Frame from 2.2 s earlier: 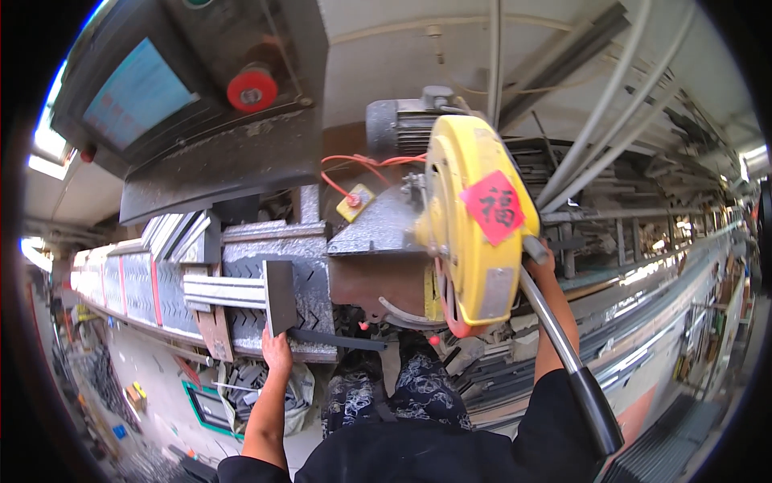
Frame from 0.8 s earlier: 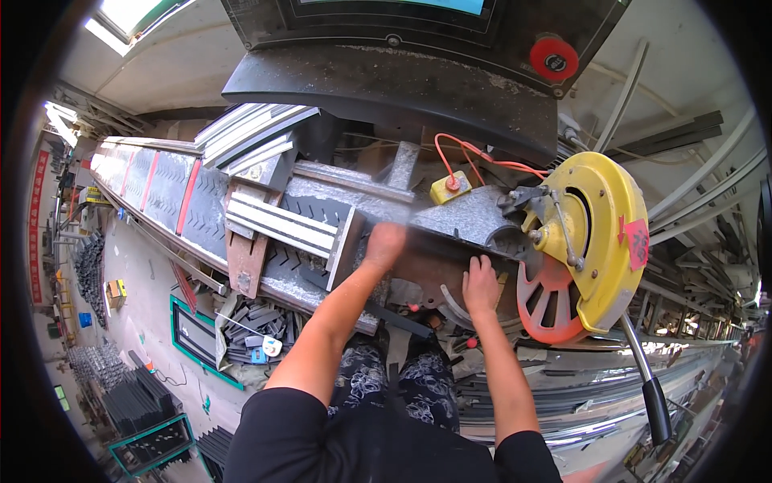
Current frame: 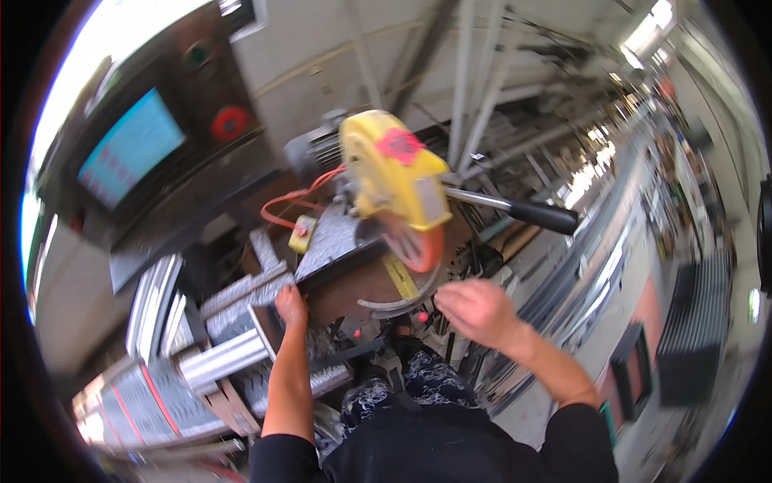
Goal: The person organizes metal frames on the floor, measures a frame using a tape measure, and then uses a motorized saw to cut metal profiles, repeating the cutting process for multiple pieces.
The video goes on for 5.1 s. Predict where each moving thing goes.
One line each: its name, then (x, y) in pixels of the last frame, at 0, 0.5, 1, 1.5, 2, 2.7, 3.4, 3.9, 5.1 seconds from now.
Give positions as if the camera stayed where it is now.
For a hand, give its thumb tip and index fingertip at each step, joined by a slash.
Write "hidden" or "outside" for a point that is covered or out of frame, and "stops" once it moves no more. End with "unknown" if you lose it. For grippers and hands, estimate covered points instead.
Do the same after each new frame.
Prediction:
yellow chop saw head with lever handle: (392, 175) (397, 178) (401, 229) (394, 232) (395, 232) (395, 234) (395, 236) (396, 236) (416, 192)
short dark grey metal profile: (341, 266) (328, 265) (322, 272) (318, 272) (321, 267) (319, 268) (322, 267) (321, 266) (338, 277)
left hand: (305, 298)/(296, 291) (295, 297)/(289, 292) (294, 295)/(291, 295) (288, 293)/(286, 292) (290, 295)/(286, 291) (292, 295)/(286, 290) (293, 295)/(287, 290) (288, 289)/(284, 288) (299, 307)/(298, 306)
right hand: (446, 308)/(444, 297) (490, 232)/(504, 216) (482, 337)/(491, 329) (471, 339)/(479, 335) (469, 337)/(476, 334) (466, 337)/(473, 332) (462, 336)/(470, 331) (459, 336)/(467, 331) (496, 265)/(522, 254)

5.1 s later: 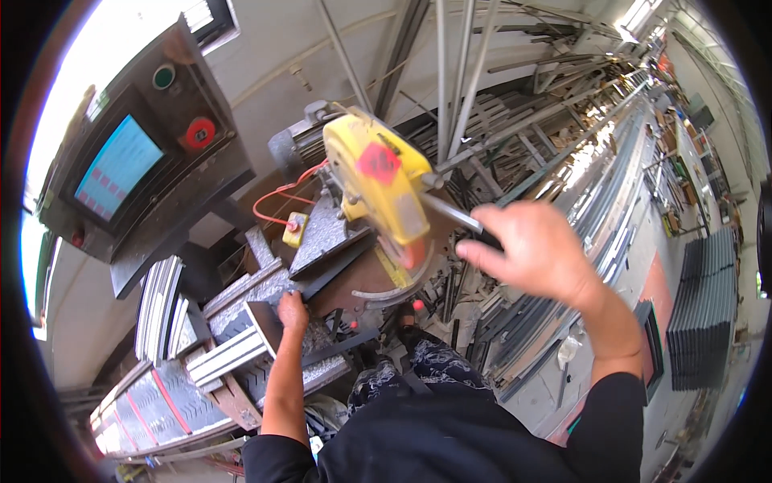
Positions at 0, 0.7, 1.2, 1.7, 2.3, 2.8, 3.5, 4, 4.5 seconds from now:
yellow chop saw head with lever handle: (376, 179) (366, 164) stops
short dark grey metal profile: (335, 349) (335, 349) (333, 362) (322, 413) outside (290, 479) (297, 476) stops
short dark grey metal profile: (334, 269) (358, 326) (359, 321) (361, 353) outside (318, 457) (327, 458) (324, 461) (319, 467)
small dark metal profile offcut: hidden hidden (406, 236) (442, 274) (309, 428) hidden hidden hidden hidden
left hand: (297, 301)/(297, 300) (319, 361)/(317, 349) (333, 350)/(330, 347) (350, 370)/(347, 369) outside (322, 457)/(321, 460) (339, 461)/(327, 474) (327, 457)/(326, 465) (299, 458)/(302, 466)
right hand: (466, 247)/(497, 234) (430, 237)/(431, 228) (419, 236)/(414, 223) (450, 287)/(455, 285) (320, 425)/(310, 410) (417, 354)/(420, 347) (435, 376)/(435, 374) (517, 396)/(519, 396) (476, 417)/(476, 415)

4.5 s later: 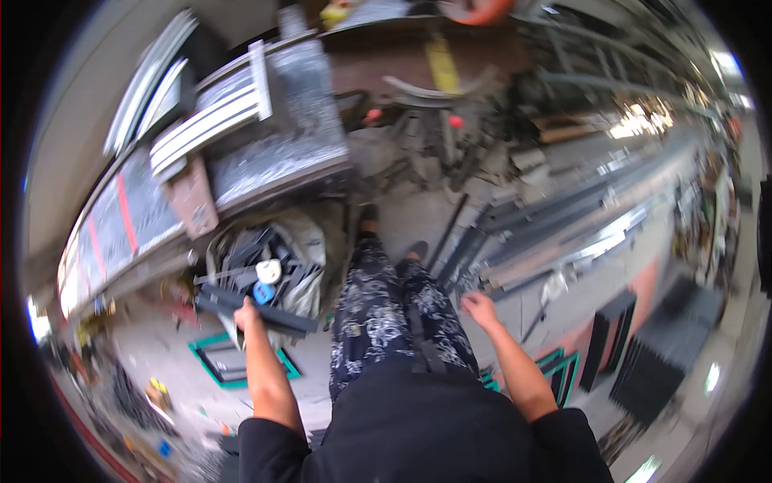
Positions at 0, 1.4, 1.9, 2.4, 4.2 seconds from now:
long dark grey metal profile: (464, 248) (464, 248) (464, 248) (483, 269) (528, 293)
left hand: (246, 297)/(247, 309) (377, 286)/(373, 262) (375, 269)/(378, 253) (370, 268)/(372, 252) (411, 281)/(412, 274)
right hand: (463, 299)/(462, 298) (402, 325)/(398, 325) (406, 280)/(404, 281) (432, 261)/(433, 261) (437, 282)/(439, 286)

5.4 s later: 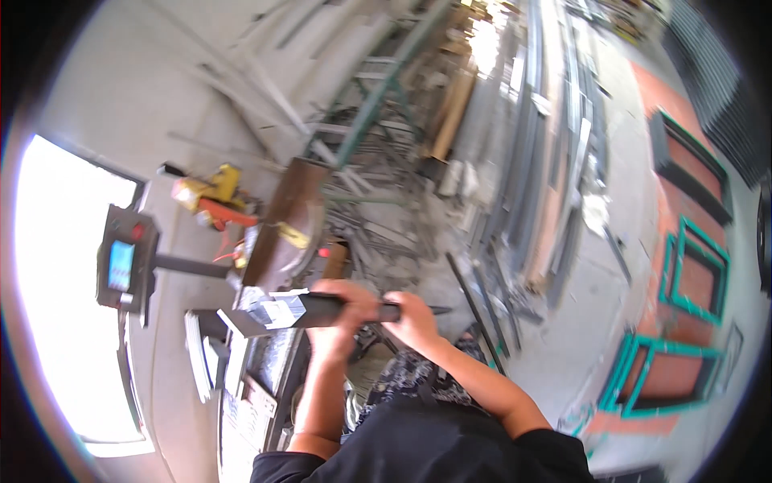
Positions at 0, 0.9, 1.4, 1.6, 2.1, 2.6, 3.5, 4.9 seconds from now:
long dark grey metal profile: (350, 310) (372, 289) (325, 307) (299, 295) (322, 304) (397, 303) (302, 306) (293, 237)
left hand: (363, 302)/(355, 299) (378, 288)/(370, 282) (314, 297)/(312, 295) (258, 288)/(266, 291) (239, 283)/(247, 283) (385, 282)/(383, 283) (299, 287)/(302, 293) (269, 294)/(264, 289)
right hand: (386, 317)/(391, 302) (391, 305)/(398, 295) (383, 315)/(388, 302) (398, 358)/(404, 349) (425, 352)/(429, 351) (437, 341)/(440, 340) (433, 302)/(420, 315) (319, 188)/(322, 188)

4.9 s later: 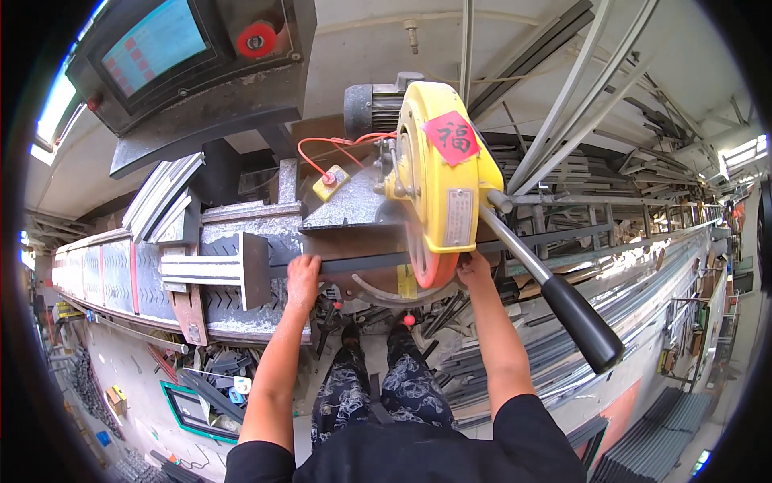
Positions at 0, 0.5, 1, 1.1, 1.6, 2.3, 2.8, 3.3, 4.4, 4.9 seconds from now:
yellow chop saw head with lever handle: (440, 169) (440, 169) (440, 169) (440, 169) (440, 169) (447, 172) (449, 224) (429, 228) (421, 215) (419, 215)
long dark grey metal profile: (404, 258) (400, 249) (393, 240) (391, 243) (380, 234) (376, 229) (368, 230) (353, 226) (339, 218) (339, 215)
left hand: (316, 272)/(317, 260) (304, 263)/(302, 253) (305, 257)/(299, 241) (308, 257)/(300, 242) (311, 247)/(305, 239) (315, 242)/(309, 233) (311, 243)/(305, 235) (306, 242)/(299, 235) (303, 234)/(296, 224) (303, 233)/(296, 224)
right hand: (468, 242)/(469, 244) (458, 239)/(455, 245) (437, 338)/(434, 338) (443, 345)/(440, 344) (571, 331)/(566, 324) (521, 328)/(554, 270) (456, 371)/(471, 365) (447, 367)/(460, 367) (439, 359)/(449, 358) (436, 357)/(446, 354)

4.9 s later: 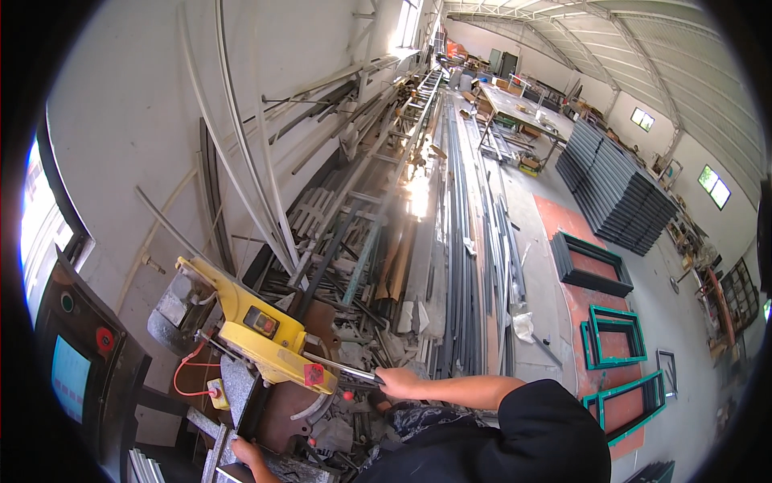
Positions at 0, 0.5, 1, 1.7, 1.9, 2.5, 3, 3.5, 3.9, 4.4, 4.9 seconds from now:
yellow chop saw head with lever handle: (273, 350) (275, 347) (229, 317) (220, 319) (223, 330) (216, 289) (223, 285) (222, 320) (220, 325) (206, 329) (206, 329)
long dark grey metal profile: (252, 408) (255, 409) (275, 406) outside outside outside outside outside stops
left hand: (254, 441)/(243, 441) (254, 440)/(245, 441) (281, 447)/(269, 443) outside outside outside outside outside outside (237, 462)/(230, 468) (239, 464)/(232, 468)
right hand: (380, 386)/(382, 378) (378, 387)/(382, 377) (281, 325)/(290, 300) (240, 282)/(224, 270) (242, 309)/(222, 295) (221, 217)/(225, 210) (236, 209)/(245, 205) (234, 263)/(248, 254) (233, 281)/(240, 266) (191, 368)/(181, 355) (121, 377)/(89, 361)

